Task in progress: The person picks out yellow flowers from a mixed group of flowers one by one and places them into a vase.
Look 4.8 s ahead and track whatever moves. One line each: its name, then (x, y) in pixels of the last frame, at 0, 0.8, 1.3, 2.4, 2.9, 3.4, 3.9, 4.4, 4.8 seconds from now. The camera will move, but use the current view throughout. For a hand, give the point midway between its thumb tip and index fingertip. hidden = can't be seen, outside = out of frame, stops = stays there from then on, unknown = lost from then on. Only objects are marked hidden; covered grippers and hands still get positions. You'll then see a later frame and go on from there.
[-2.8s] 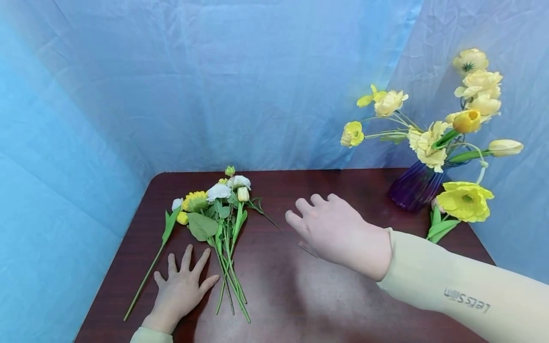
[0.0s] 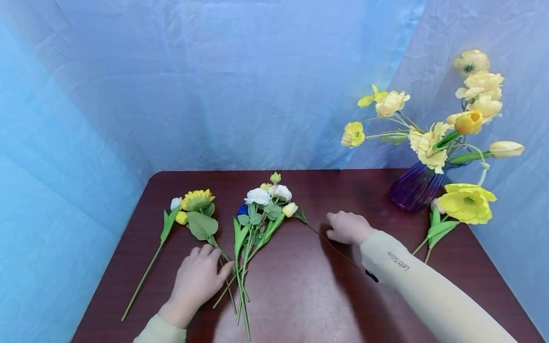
yellow carnation: (302, 216) (303, 217) (307, 215) (302, 203) (302, 204) (302, 204) (302, 204) (313, 208) (319, 186)
white rose spray: (259, 217) (259, 219) (260, 212) (180, 179) (162, 207) (157, 214) stops
small pale yellow tulip: (269, 233) (269, 233) (269, 233) (269, 233) (269, 233) (269, 233) (269, 233) (276, 227) (272, 214)
left hand: (228, 261) (243, 262) (239, 252) (167, 220) (146, 244) (152, 243) (245, 251) (251, 256) (253, 249)
right hand: (332, 230) (320, 230) (325, 231) (336, 231) (335, 231) (336, 232) (336, 232) (338, 230) (349, 217)

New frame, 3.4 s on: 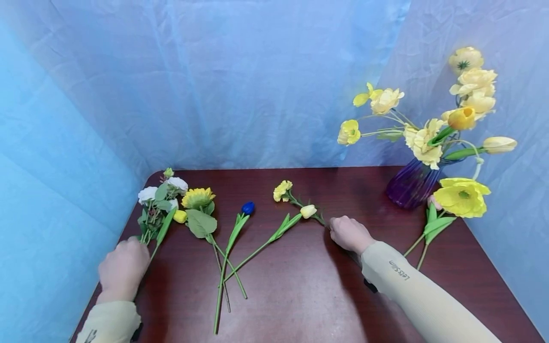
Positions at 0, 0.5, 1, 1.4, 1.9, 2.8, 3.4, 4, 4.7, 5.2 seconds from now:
yellow carnation: (300, 205) (300, 205) (311, 209) (317, 187) (306, 172) (310, 145) (380, 74) (475, 30) (523, 46) (480, 93)
small pale yellow tulip: (279, 232) (279, 232) (276, 228) (271, 215) (266, 222) stops
left hand: (147, 251) (244, 255) (251, 260) (252, 253) (258, 253) (222, 258) (214, 272) stops
right hand: (335, 232) (335, 232) (337, 230) (347, 216) (357, 204) (418, 136) (457, 87) (493, 77) (488, 106) (481, 130)

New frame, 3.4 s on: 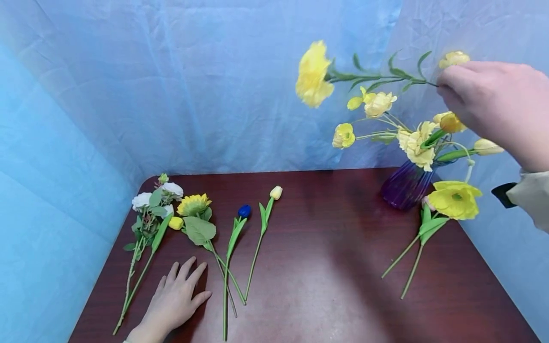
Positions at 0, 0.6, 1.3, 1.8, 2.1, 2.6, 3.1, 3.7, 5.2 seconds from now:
yellow carnation: (373, 78) (467, 36) (512, 50) (472, 96) (461, 102) stops
small pale yellow tulip: (263, 227) (263, 227) (263, 227) (263, 227) (263, 227) (263, 227) (263, 227) (263, 227) (307, 222)
right hand: (448, 92) (482, 81) (478, 108) (471, 131) unknown

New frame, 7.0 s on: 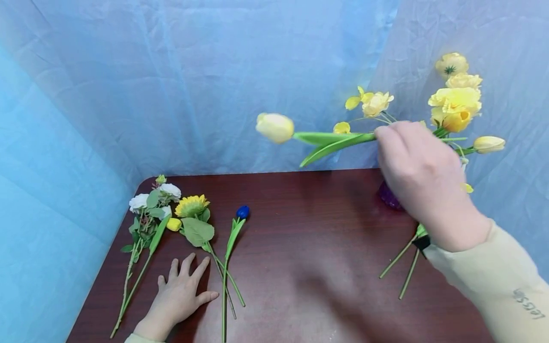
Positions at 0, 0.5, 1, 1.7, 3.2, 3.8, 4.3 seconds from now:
small pale yellow tulip: (356, 138) (460, 70) (510, 95) (512, 121) (464, 133) stops
blue tulip: (228, 252) (228, 252) (228, 252) (228, 252) (228, 252) (244, 251) (261, 241)
sunflower: (197, 228) (197, 228) (197, 228) (197, 228) (197, 228) (210, 229) (223, 224)
bright yellow tulip: (174, 225) (174, 225) (174, 225) (174, 225) (174, 225) (180, 232) (194, 234)
right hand: (389, 135) (472, 89) (494, 105) (492, 129) (421, 202) (374, 220) (335, 227)

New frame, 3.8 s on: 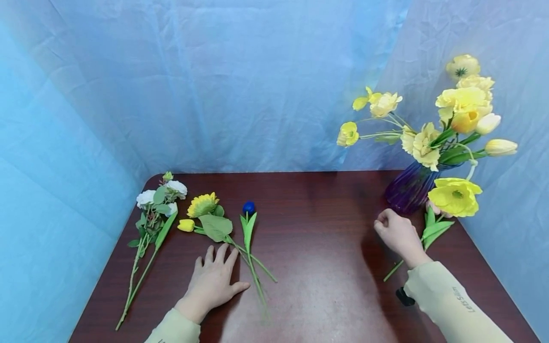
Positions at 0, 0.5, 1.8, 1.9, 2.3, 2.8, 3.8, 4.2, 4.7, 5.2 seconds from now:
blue tulip: (248, 247) (265, 238) (266, 238) (269, 237) (291, 213) (356, 210) (356, 218) stops
sunflower: (215, 224) (228, 220) (229, 220) (229, 220) (229, 220) (229, 220) (229, 220) (229, 220) (228, 219) (241, 195)
bright yellow tulip: (186, 226) (199, 229) stops
left hand: (244, 265) (263, 256) (245, 261) stops
right hand: (379, 221) (339, 227) (293, 262) (294, 260) (312, 245) (358, 241) (282, 239) (262, 239) (266, 232) (287, 208)

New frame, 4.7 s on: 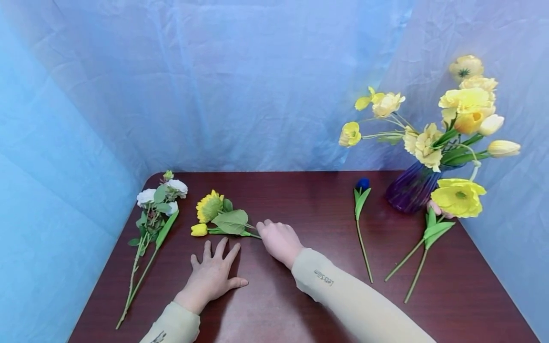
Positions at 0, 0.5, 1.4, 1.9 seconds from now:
sunflower: (229, 218) (242, 195) (285, 169) (385, 122)
right hand: (267, 231) (288, 208) (362, 161) (460, 132)

